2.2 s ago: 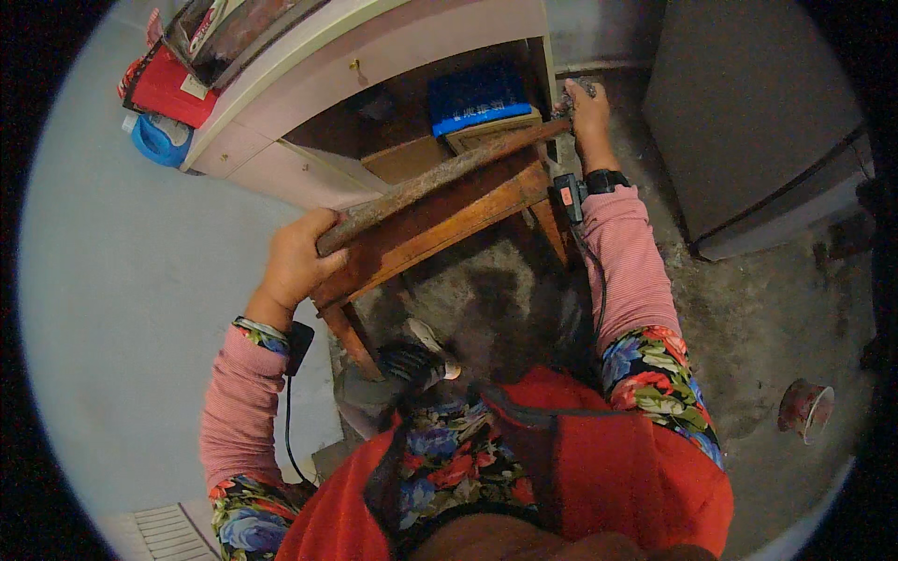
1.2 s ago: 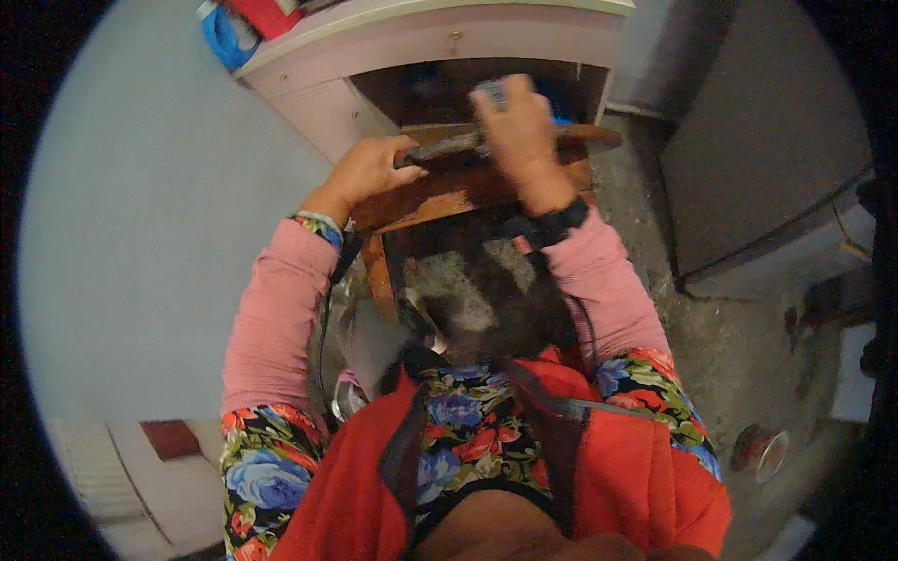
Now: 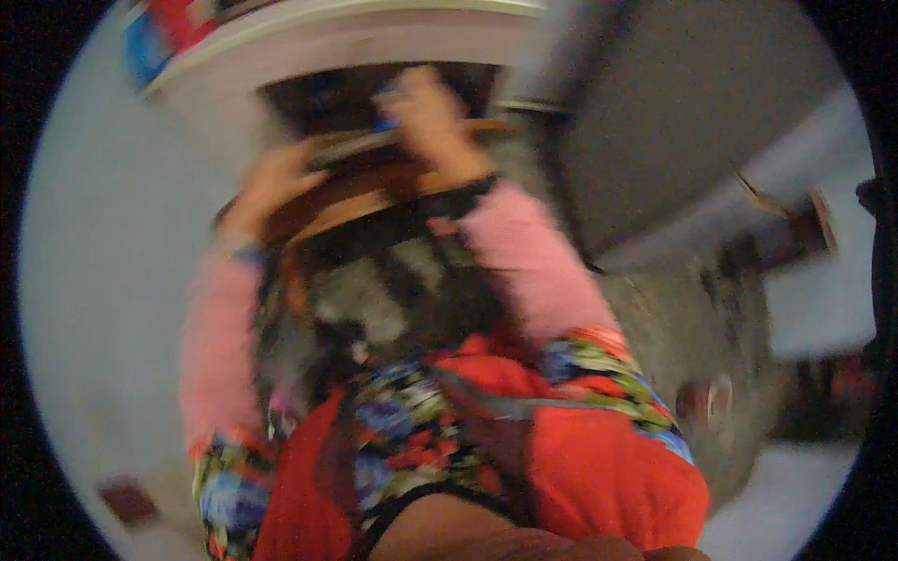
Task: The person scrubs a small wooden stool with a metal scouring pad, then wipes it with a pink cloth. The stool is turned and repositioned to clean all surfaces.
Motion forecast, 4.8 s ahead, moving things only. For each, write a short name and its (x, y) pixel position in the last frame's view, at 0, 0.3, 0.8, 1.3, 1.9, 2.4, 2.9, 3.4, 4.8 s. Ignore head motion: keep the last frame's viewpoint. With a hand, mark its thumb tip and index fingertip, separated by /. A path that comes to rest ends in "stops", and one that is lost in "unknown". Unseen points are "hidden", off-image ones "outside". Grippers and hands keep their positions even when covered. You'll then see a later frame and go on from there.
small round wooden stool: (376, 189) (362, 205) (347, 207) (335, 208) (344, 206) (343, 204) stops
metal scouring pad: (394, 95) (343, 104) (337, 103) (336, 100) stops
left hand: (316, 180)/(313, 156) (254, 203)/(252, 181) (209, 232)/(204, 218) (233, 271)/(227, 267) (239, 257)/(256, 251) (237, 253)/(256, 251) (238, 252)/(256, 250) stops
right hand: (380, 100)/(403, 87) (336, 115)/(358, 103) (328, 114)/(352, 102) (331, 112)/(352, 97) stops

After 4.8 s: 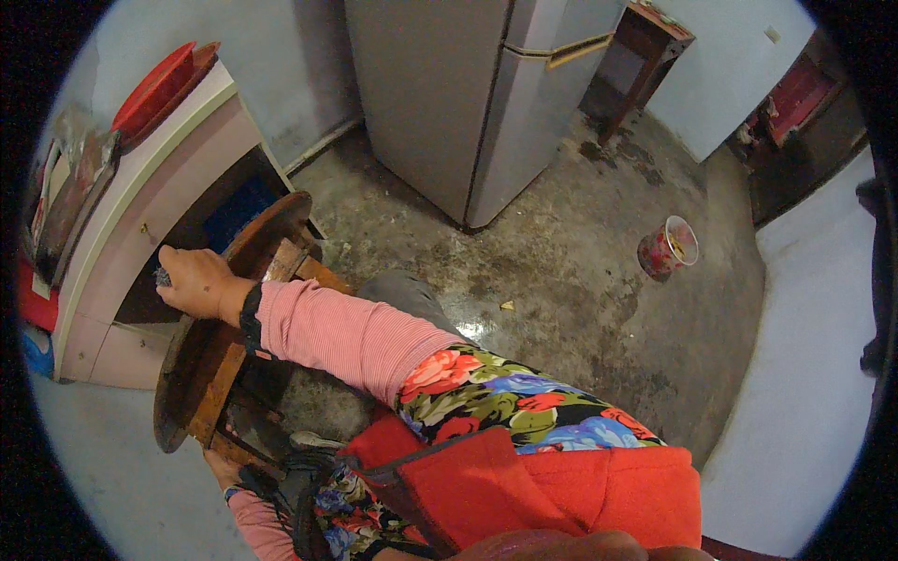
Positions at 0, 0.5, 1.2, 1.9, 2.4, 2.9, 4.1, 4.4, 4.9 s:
small round wooden stool: (236, 341) (235, 340) (235, 340) (236, 340) (236, 339) (225, 335) (215, 326) (220, 322) (224, 338)
metal scouring pad: (163, 278) (163, 276) (162, 276) (163, 276) (164, 276) (186, 222) (220, 178) (220, 185) (223, 185)
left hand: (202, 429)/(214, 419) (201, 428)/(213, 418) (203, 431)/(216, 420) (203, 430)/(215, 419) (206, 427)/(211, 415) (195, 402)/(209, 393) (184, 390)/(208, 375) (172, 404)/(170, 405) (193, 359)/(170, 361)
right hand: (163, 292)/(171, 266) (164, 291)/(172, 265) (164, 292)/(172, 265) (164, 291)/(172, 265) (164, 290)/(173, 265) (175, 241)/(191, 217) (203, 192)/(214, 177) (202, 194)/(215, 176) (206, 197)/(222, 182)

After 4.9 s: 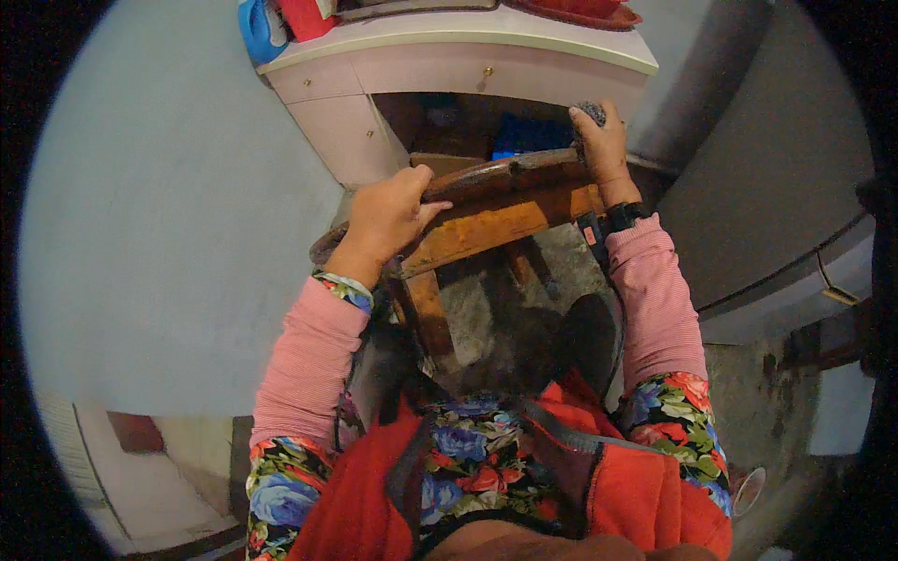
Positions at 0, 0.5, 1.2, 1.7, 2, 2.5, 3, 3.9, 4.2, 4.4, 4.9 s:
small round wooden stool: (484, 222) (481, 227) (453, 282) (458, 279) (453, 266) (450, 274) (400, 329) (488, 257) stops
metal scouring pad: (589, 116) (474, 147) (554, 176) (559, 198) (548, 194) (570, 200) (308, 346) hidden hidden hidden hidden
left hand: (442, 209)/(418, 188) (421, 212)/(400, 195) (396, 254)/(376, 233) (389, 258)/(372, 237) (375, 244)/(359, 225) (382, 245)/(371, 197) (285, 335)/(299, 300) (378, 429)/(363, 417) (374, 428)/(363, 417) (385, 429)/(377, 417) (388, 433)/(381, 416)
right hand: (571, 110)/(584, 113) (468, 152)/(492, 137) (533, 171)/(556, 162) (558, 164)/(548, 169) (543, 164)/(539, 168) (561, 182)/(563, 167) (421, 292)/(401, 234) (623, 186)/(611, 180) (618, 183)/(611, 171) stops

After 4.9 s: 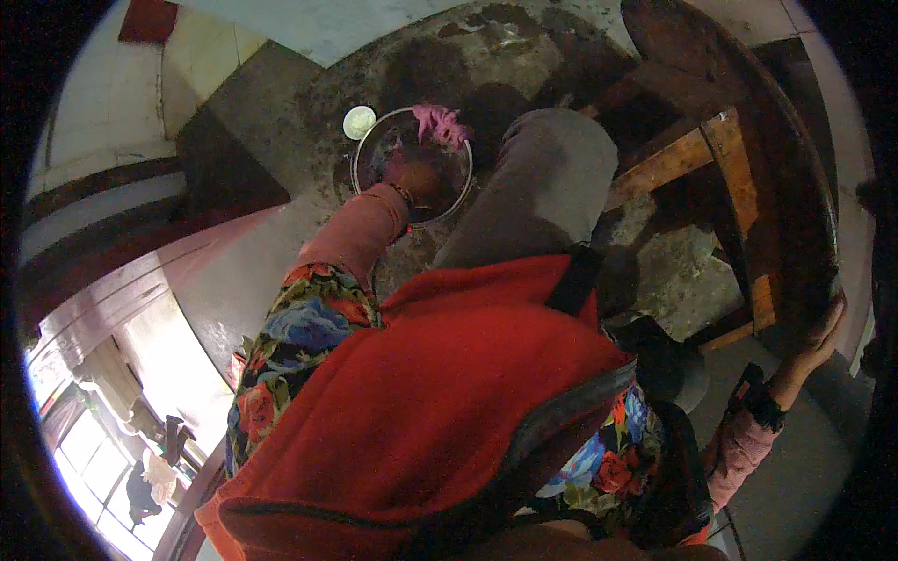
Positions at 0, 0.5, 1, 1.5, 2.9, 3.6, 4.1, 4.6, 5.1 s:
small round wooden stool: (725, 175) (724, 172) (724, 167) (734, 179) (747, 173) (742, 159) (745, 160) (739, 153) (737, 153)
pink cloth: (441, 125) (441, 125) (431, 120) hidden hidden (429, 168) hidden hidden hidden
left hand: (444, 187)/(450, 164) (407, 161)/(405, 152) (421, 147)/(424, 127) (448, 119)/(456, 98) (447, 173)/(452, 155) (440, 186)/(447, 172) (459, 186)/(458, 169) (456, 182)/(453, 166) (450, 188)/(447, 172)
right hand: (836, 308)/(835, 285) (838, 303)/(836, 280) (831, 295)/(833, 275) (826, 247)/(825, 244) (841, 257)/(839, 248) (844, 244)/(836, 240) stops

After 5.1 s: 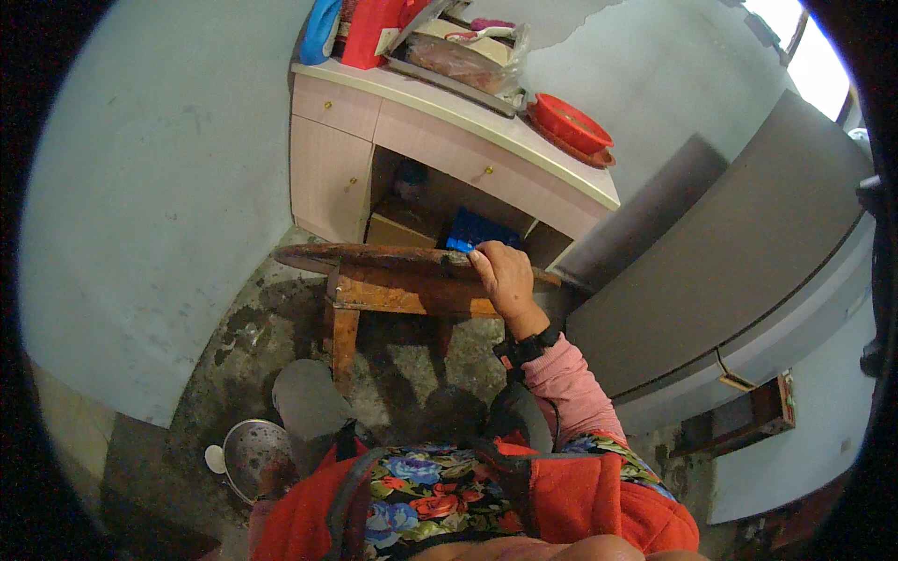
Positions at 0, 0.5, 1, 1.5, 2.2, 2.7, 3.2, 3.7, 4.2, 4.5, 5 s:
small round wooden stool: (414, 288) (410, 287) (408, 288) (409, 289) (411, 288) (415, 288) (415, 288) (424, 304) (434, 319) (436, 317) (430, 300)
pink cloth: hidden (266, 464) (263, 464) hidden hidden (235, 463) (467, 284) (580, 311) (540, 311) (543, 305) (552, 278)
left hand: (290, 466)/(282, 458) (243, 446)/(261, 444) (257, 456)/(263, 459) (286, 461)/(282, 464) (278, 457)/(274, 461) (244, 451)/(242, 454) (467, 253)/(465, 220) (428, 286)/(432, 261) (420, 299)/(431, 277) (421, 296)/(433, 276) (430, 282)/(440, 260)
right hand: (474, 254)/(480, 254) (473, 254)/(478, 253) (470, 254)/(478, 252) (471, 255)/(478, 253) (473, 255)/(478, 251) (454, 284)/(468, 251) (486, 266)/(478, 232) (595, 307)/(591, 302) (556, 295)/(548, 294) (558, 291)/(554, 293) (542, 268)/(546, 267)

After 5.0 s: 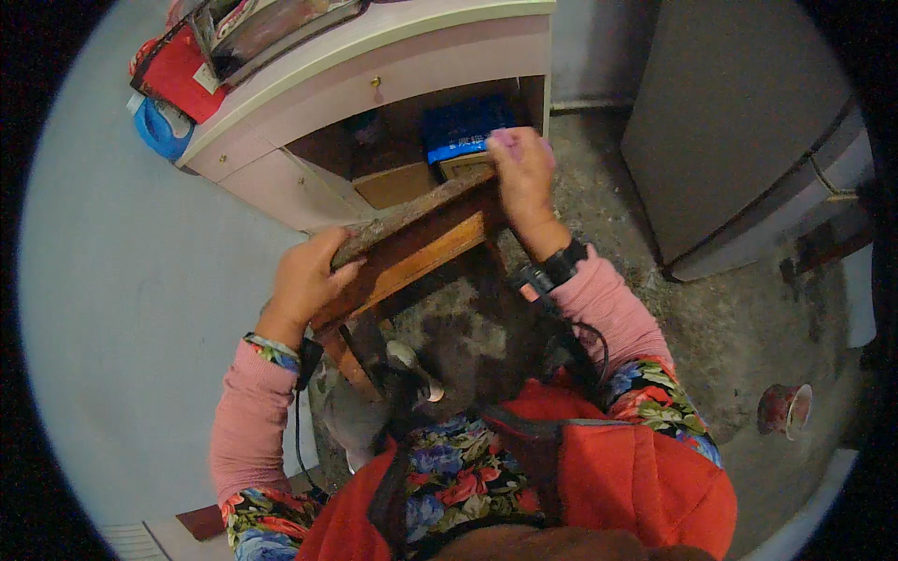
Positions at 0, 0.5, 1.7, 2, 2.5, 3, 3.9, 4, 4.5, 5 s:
small round wooden stool: (414, 250) (410, 246) (380, 251) (400, 238) (368, 242) (368, 242) (277, 214) stops
pink cloth: (516, 144) (404, 194) (401, 190) (397, 185) (294, 266) (299, 260) (359, 197) (377, 205) (367, 210) (386, 196)
left hand: (356, 265)/(350, 235) (356, 254)/(346, 231) (404, 208)/(391, 166) (405, 207)/(397, 176) (293, 272)/(279, 254) (279, 252)/(286, 249) (306, 168)/(346, 160) (327, 167)/(356, 175) (335, 160)/(353, 168) (361, 195)/(364, 176)
right hand: (491, 143)/(499, 136) (340, 234)/(341, 220) (418, 104)/(415, 96) (450, 118)/(462, 127) (440, 120)/(458, 125) (431, 122)/(451, 125) (401, 176)/(391, 172) (406, 166)/(403, 170) (368, 213)/(368, 176) (407, 142)/(388, 144)

